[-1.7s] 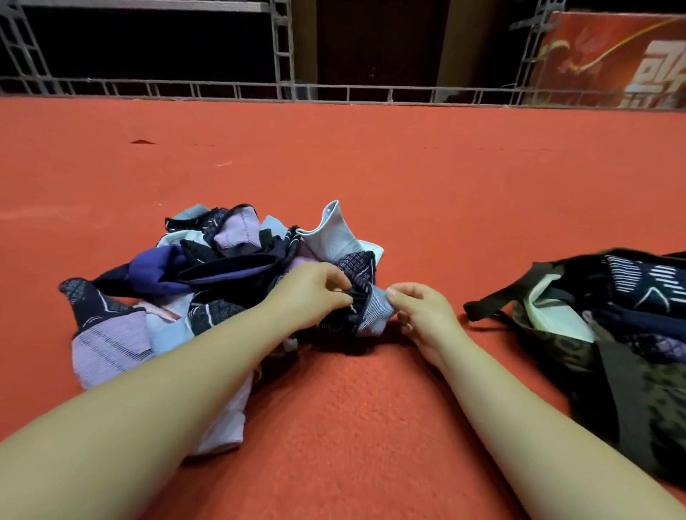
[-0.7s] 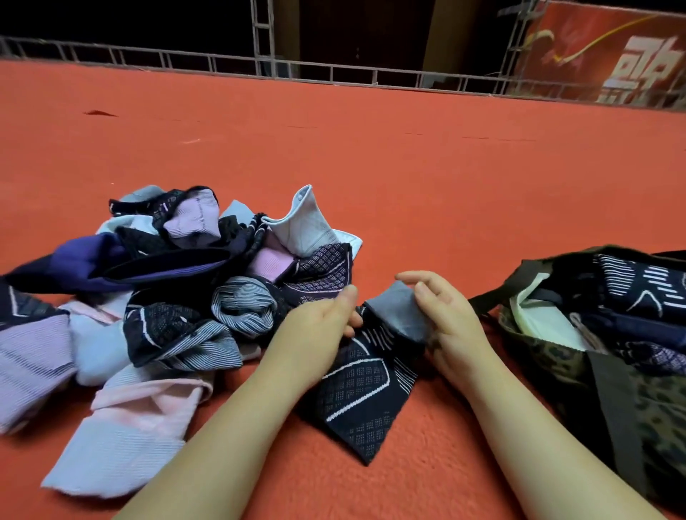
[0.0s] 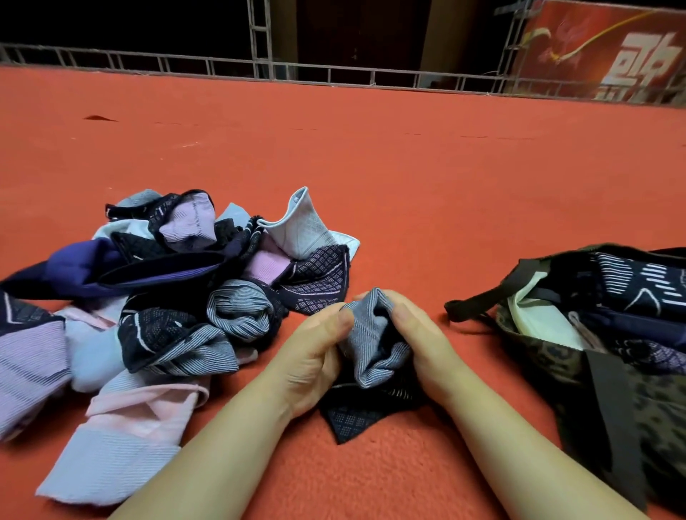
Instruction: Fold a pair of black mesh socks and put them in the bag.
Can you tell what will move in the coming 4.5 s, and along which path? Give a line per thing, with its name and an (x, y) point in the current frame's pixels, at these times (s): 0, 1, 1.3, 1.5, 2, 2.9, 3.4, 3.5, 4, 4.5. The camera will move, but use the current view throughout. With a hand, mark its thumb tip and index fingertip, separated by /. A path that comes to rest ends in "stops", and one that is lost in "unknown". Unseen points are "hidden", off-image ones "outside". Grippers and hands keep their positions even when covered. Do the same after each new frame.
black mesh sock with white pattern: (372, 362) (381, 353) (375, 371) (393, 372) (393, 372) (402, 333) (368, 375) (376, 379) (420, 336) (401, 343)
left hand: (366, 322)/(389, 311) (388, 335)/(382, 331) (383, 348)/(374, 343) (360, 303)/(351, 312) (369, 307)/(361, 323) (295, 266)/(324, 274) (311, 282)/(313, 279) (308, 281)/(309, 273) (336, 285)/(332, 272) (346, 298)/(335, 259)
right hand: (381, 303)/(354, 304) (392, 287)/(366, 305) (384, 289)/(361, 307) (389, 291)/(365, 309) (397, 304)/(364, 314) (425, 269)/(393, 275) (372, 334)/(366, 340) (371, 324)/(361, 354) (437, 256)/(446, 271) (420, 278)/(429, 238)

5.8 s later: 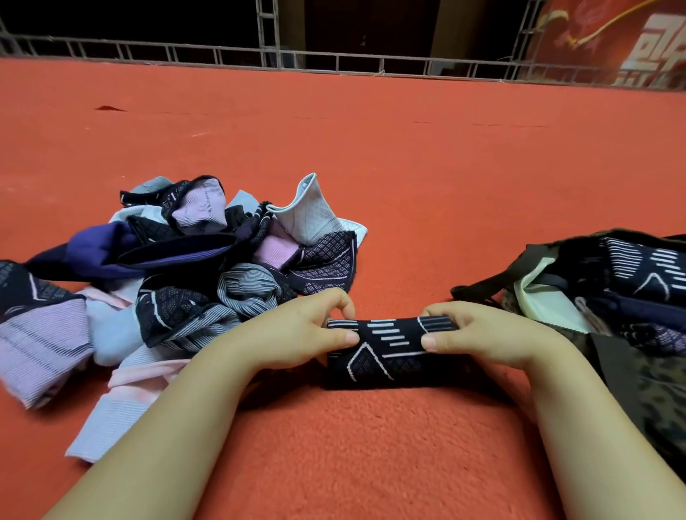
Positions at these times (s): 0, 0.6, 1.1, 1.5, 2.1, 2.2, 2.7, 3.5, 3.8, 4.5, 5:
black mesh sock with white pattern: (390, 351) (395, 365) (594, 384) outside outside outside outside (656, 343) stops
folded black sock with white stripes: (645, 270) (645, 270) (645, 270) (645, 270) (645, 270) (645, 270) (645, 270) (646, 287) (684, 296) (630, 296) (614, 277)
left hand: (359, 335)/(354, 324) (359, 358)/(344, 360) (486, 316)/(492, 312) outside/(683, 330) outside outside outside (627, 302)/(620, 317) (502, 320)/(492, 338) (668, 303)/(646, 278) (655, 254)/(652, 265)
right hand: (418, 346)/(424, 344) (402, 342)/(414, 348) (595, 360)/(592, 343) outside outside outside outside outside/(671, 329) (556, 289)/(564, 310) outside outside

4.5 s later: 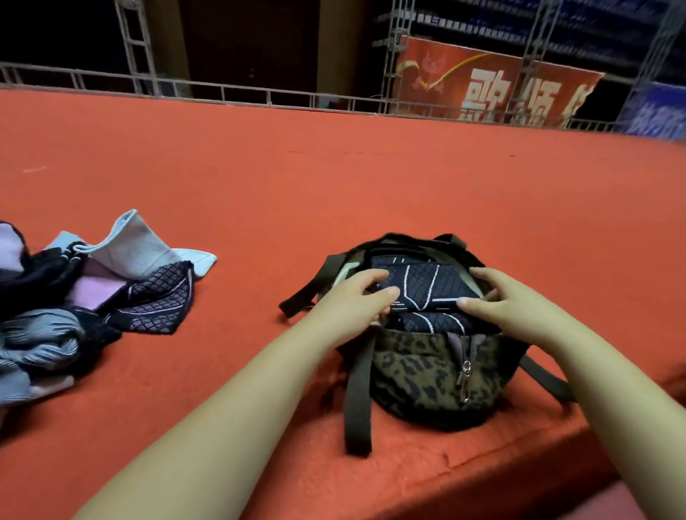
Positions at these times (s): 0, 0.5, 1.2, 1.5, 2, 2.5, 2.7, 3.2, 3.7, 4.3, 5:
black mesh sock with lilac pattern: (139, 296) (139, 296) (139, 296) (139, 296) (139, 296) (179, 268) (191, 280) (201, 300) (189, 333) (170, 353) (177, 348)
folded black sock with white stripes: (422, 285) (417, 272) (411, 287) (443, 279) stops
left hand: (396, 287)/(393, 271) (394, 253)/(395, 261) (396, 272)/(400, 282) (288, 281)/(291, 284) (147, 307)/(152, 323) (122, 302)/(127, 315) (158, 305)/(150, 302) (150, 304)/(152, 318) (132, 301)/(149, 313) (146, 296)/(151, 318) (142, 303)/(141, 314)
right hand: (456, 299)/(462, 270) (458, 248)/(455, 259) (424, 263)/(436, 288) (329, 262)/(325, 265) (181, 294)/(198, 293) (207, 230)/(194, 227) (222, 233)/(204, 233) (246, 277)/(235, 283) (218, 291)/(240, 265) (179, 314)/(186, 325) (192, 289)/(215, 306)

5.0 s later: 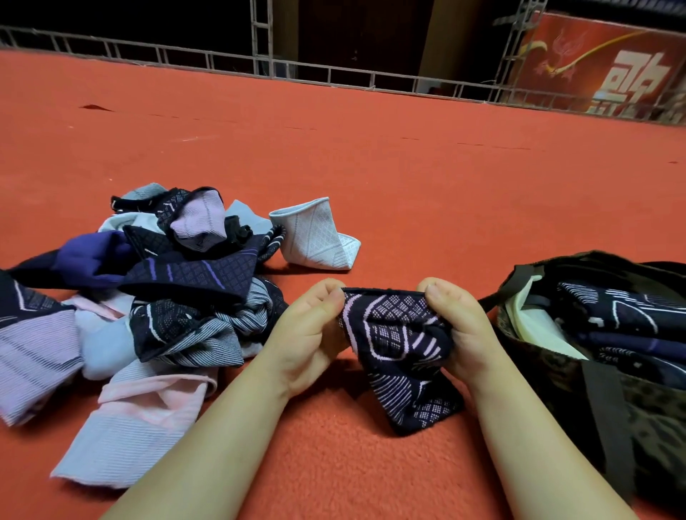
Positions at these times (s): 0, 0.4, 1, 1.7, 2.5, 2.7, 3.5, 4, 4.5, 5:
black mesh sock with lilac pattern: (399, 352) (390, 370) (402, 365) (354, 378) (376, 365) (381, 364) (391, 356) (392, 371) (391, 393) (413, 397)
left hand: (350, 292)/(347, 303) (354, 311)/(343, 330) (369, 304)/(380, 307) (345, 302)/(357, 304) (349, 319)/(314, 261) (352, 317)/(319, 250) (350, 368)/(357, 317) (357, 354)/(355, 358) (368, 338)/(348, 338) (392, 366)/(379, 360)
right hand: (416, 289)/(423, 309) (400, 333)/(403, 350) (419, 275)/(403, 284) (443, 272)/(438, 270) (390, 317)/(381, 290) (393, 314)/(392, 288) (407, 406)/(430, 402) (419, 398)/(442, 403) (432, 361)/(444, 364) (437, 366)/(453, 384)

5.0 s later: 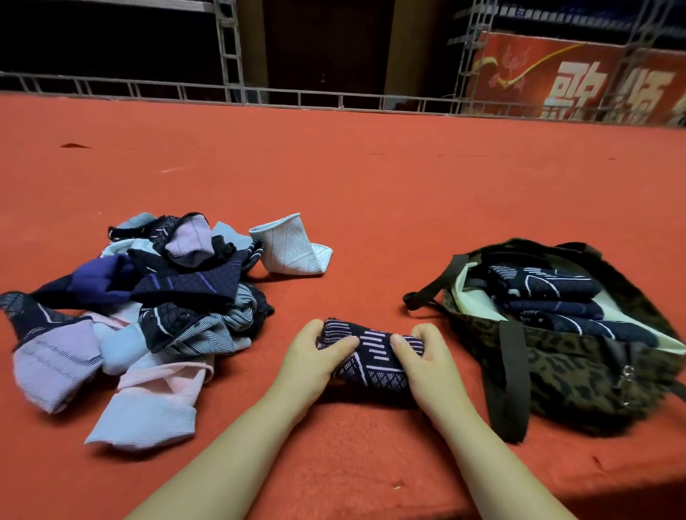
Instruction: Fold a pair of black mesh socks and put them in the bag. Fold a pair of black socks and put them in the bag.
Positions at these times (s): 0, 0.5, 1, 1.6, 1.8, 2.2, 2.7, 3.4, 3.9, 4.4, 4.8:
black mesh sock with lilac pattern: (370, 357) (563, 336) (606, 320) (580, 310) (489, 291) stops
black sock with white lines and gray lining: (184, 329) (184, 329) (184, 329) (184, 329) (184, 329) (184, 329) (207, 324) (320, 319) (323, 336) (333, 319) (320, 335)
left hand: (356, 340)/(346, 337) (489, 301)/(485, 307) (566, 292)/(543, 277) (540, 292)/(512, 284) (453, 309)/(450, 306) (256, 349)/(261, 353) (208, 338)/(195, 328) (314, 281)/(311, 292) (277, 270)/(279, 281) (331, 316)/(324, 278) (307, 297)/(311, 306)
right hand: (392, 337)/(405, 349) (571, 315)/(586, 301) (617, 309)/(624, 294) (592, 278)/(579, 290) (494, 289)/(479, 302) (289, 343)/(291, 350) (215, 318)/(211, 308) (313, 283)/(315, 301) (316, 289)/(312, 304) (361, 266)/(336, 286) (311, 286)/(324, 302)

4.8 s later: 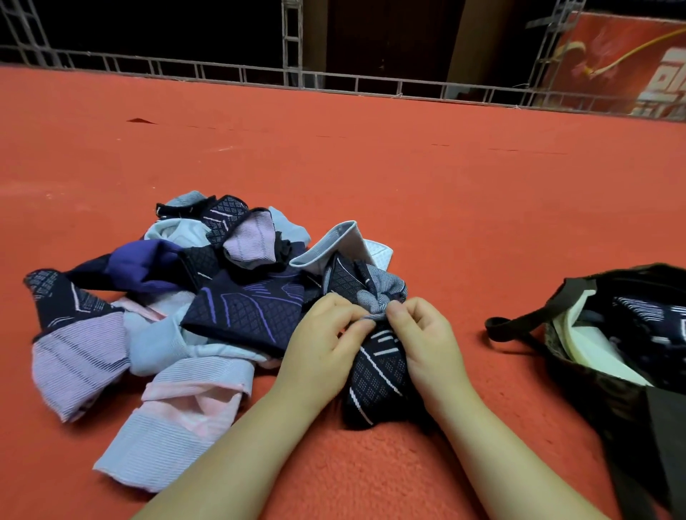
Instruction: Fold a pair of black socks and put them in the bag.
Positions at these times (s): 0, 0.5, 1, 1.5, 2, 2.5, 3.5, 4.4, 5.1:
black sock with white lines and gray lining: (378, 359) (384, 367) (365, 351) (371, 355) (391, 366) (370, 339) (352, 367) (412, 353) (412, 400)
left hand: (373, 316)/(375, 327) (362, 315)/(349, 297) (283, 260)/(291, 242) (255, 256)/(260, 244) (306, 270)/(298, 240) (331, 285)/(309, 232) (298, 257)/(293, 235) (307, 284)/(289, 209) (392, 384)/(381, 348)
right hand: (378, 302)/(393, 324) (386, 343)/(377, 333) (393, 344)/(378, 329) (408, 361)/(367, 341) (426, 335)/(382, 341) (379, 342)/(368, 309) (421, 328)/(392, 354) (554, 358)/(591, 274) (468, 412)/(463, 375)

